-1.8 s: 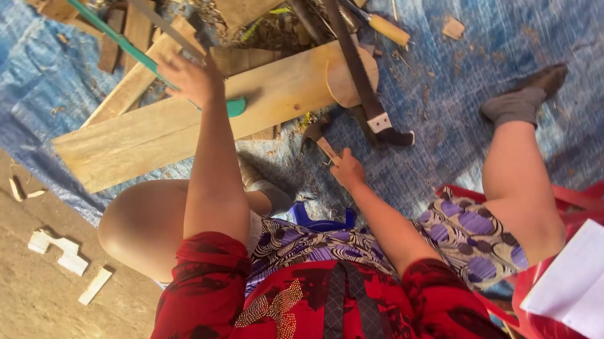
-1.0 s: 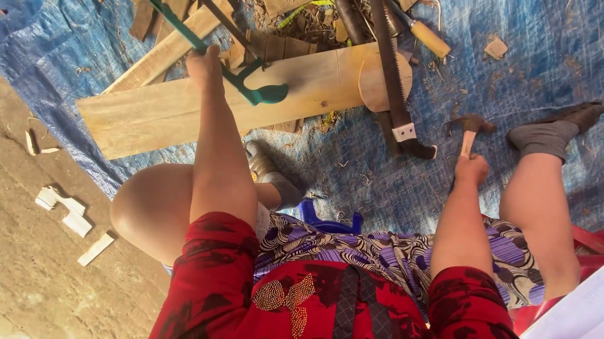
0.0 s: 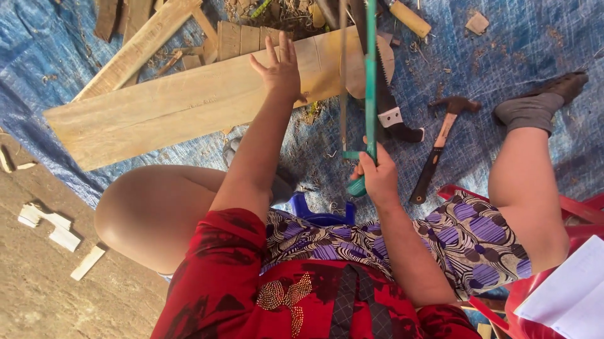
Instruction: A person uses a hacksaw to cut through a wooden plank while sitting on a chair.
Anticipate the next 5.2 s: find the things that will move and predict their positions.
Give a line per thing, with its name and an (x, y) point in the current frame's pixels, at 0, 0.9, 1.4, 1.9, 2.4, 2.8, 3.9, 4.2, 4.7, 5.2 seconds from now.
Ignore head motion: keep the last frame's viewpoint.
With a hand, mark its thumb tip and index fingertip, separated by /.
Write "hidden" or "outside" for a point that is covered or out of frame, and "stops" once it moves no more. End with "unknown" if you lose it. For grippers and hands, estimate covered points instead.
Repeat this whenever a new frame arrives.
green hacksaw: (368, 85) (341, 87) (339, 83) (340, 85) (338, 80) (333, 54) (333, 51) (339, 71) (335, 58) (335, 50)
long wide wooden plank: (212, 99) (212, 99) (212, 99) (212, 99) (212, 99) (212, 99) (223, 95) (222, 96) (225, 95) (229, 96)
right hand: (363, 153)/(364, 136) (364, 169)/(367, 146) (361, 165)/(366, 143) (361, 168)/(366, 145) (360, 164)/(363, 142) (348, 118)/(351, 96) (341, 116)/(348, 93) (353, 147)/(360, 125) (343, 121)/(351, 99) (348, 113)/(353, 89)

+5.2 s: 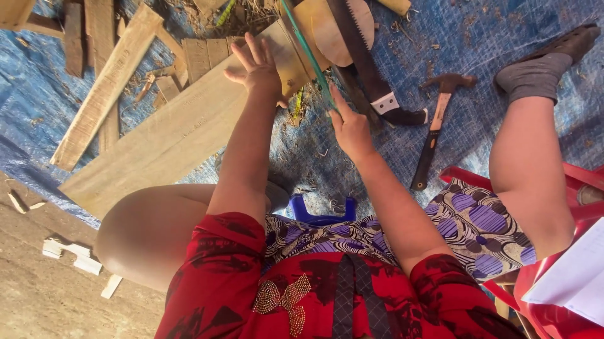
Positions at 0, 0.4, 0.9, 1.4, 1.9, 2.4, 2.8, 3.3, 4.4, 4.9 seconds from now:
green hacksaw: (308, 49) (329, 75) (344, 81) (379, 81) (351, 92) (340, 97) (333, 75) (345, 97) (327, 89) (319, 105)
long wide wooden plank: (208, 113) (202, 114) (241, 134) (200, 123) (171, 118) (174, 108) (184, 111) (182, 105) (174, 87) (194, 128)
left hand: (292, 108)/(264, 41) (290, 113)/(270, 47) (286, 90)/(270, 76) (266, 36)/(271, 23) (273, 56)/(275, 59) (268, 62)/(264, 69) (274, 57)/(272, 58) (271, 57)/(263, 63) (259, 62)/(264, 75) (272, 80)/(265, 81)
right hand: (332, 112)/(333, 88) (353, 148)/(356, 125) (367, 161)/(374, 136) (387, 161)/(400, 135) (376, 176)/(384, 150) (374, 187)/(379, 159) (356, 151)/(361, 121) (381, 196)/(386, 166) (363, 182)/(367, 158) (363, 188)/(365, 163)

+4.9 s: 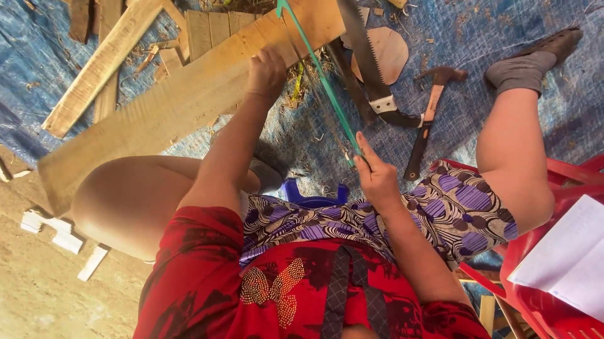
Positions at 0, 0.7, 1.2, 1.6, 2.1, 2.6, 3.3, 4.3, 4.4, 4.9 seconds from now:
green hacksaw: (319, 75) (419, 64) (429, 52) (356, 51) (331, 49) (324, 54) (322, 45) (318, 29) (321, 40) (314, 24)
long wide wooden plank: (193, 99) (157, 78) (229, 79) (211, 76) stops
left hand: (274, 58)/(267, 60) (248, 12)/(239, 13) (299, 13)/(268, 19) (290, 39)/outside (289, 98)/(283, 30) (285, 94)/(284, 30) (288, 89)/(285, 27) stops
right hand: (357, 161)/(360, 136) (415, 124)/(430, 101) (414, 128)/(431, 107) (367, 134)/(375, 113) (346, 123)/(352, 100) (339, 123)/(344, 102) (339, 119)/(344, 96) (329, 90)/(337, 67) (333, 104)/(339, 80) (326, 82)/(332, 57)

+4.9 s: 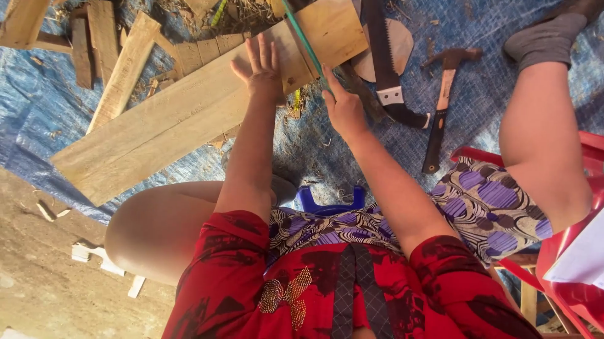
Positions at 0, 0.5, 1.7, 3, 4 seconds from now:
green hacksaw: (302, 36) (315, 58) (308, 51) (306, 54) (311, 64)
long wide wooden plank: (212, 102) (212, 102) (232, 107) (206, 104) (209, 105)
slatted wooden panel: (210, 51) (210, 51) (226, 108) (223, 142) (223, 142)
left hand: (284, 102)/(275, 43) (272, 97)/(274, 43) (243, 62)/(210, 62) (297, 101)/(262, 49) (268, 95)/(264, 48)
right hand: (323, 93)/(326, 67) (339, 125)/(343, 100) (333, 113)/(335, 90) (333, 119)/(336, 95) (339, 131)/(342, 108)

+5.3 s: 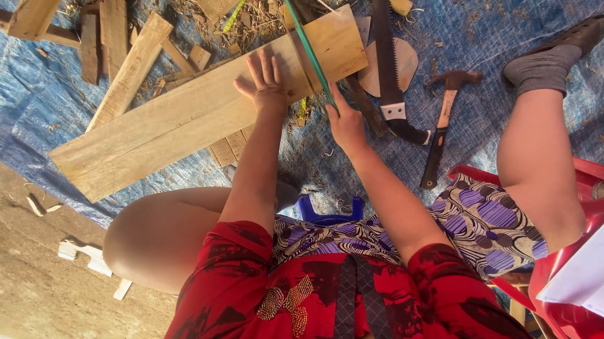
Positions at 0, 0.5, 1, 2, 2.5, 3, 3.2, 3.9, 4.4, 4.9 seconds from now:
green hacksaw: (310, 49) (312, 59) (315, 77) (314, 72) (310, 59) (317, 73) (319, 79) (325, 85) (331, 93) (309, 53)
right hand: (327, 107)/(332, 82) (333, 126)/(338, 101) (342, 152)/(345, 131) (334, 139)/(340, 117) (327, 120)/(333, 97) (346, 146)/(348, 118) (346, 155)/(347, 125) (360, 159)/(359, 128) (366, 170)/(367, 140) (330, 108)/(331, 77)

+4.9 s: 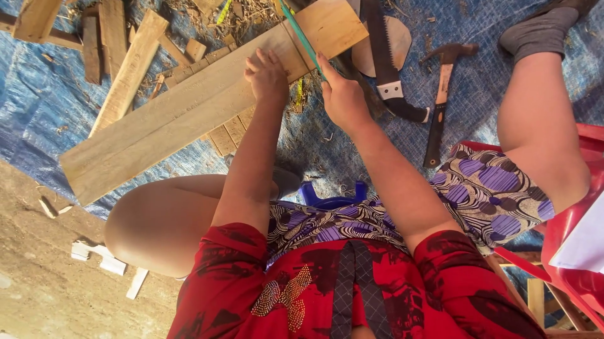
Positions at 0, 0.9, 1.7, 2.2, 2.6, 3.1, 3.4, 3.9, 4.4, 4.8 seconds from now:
green hacksaw: (297, 30) (296, 32) (306, 56) (289, 23) (305, 53) (298, 39) (289, 30) (309, 51) (310, 58) (296, 42)
left hand: (288, 78)/(270, 50) (279, 82)/(271, 54) (264, 85)/(274, 57) (291, 92)/(262, 43) (287, 99)/(255, 41) (290, 101)/(256, 43) stops
right hand: (322, 85)/(320, 53) (324, 92)/(323, 63) (342, 128)/(341, 102) (318, 87)/(316, 57) (347, 130)/(345, 103) (337, 118)/(336, 88) (321, 96)/(318, 65) (347, 127)/(346, 98) (348, 137)/(348, 112) (338, 124)/(336, 95)

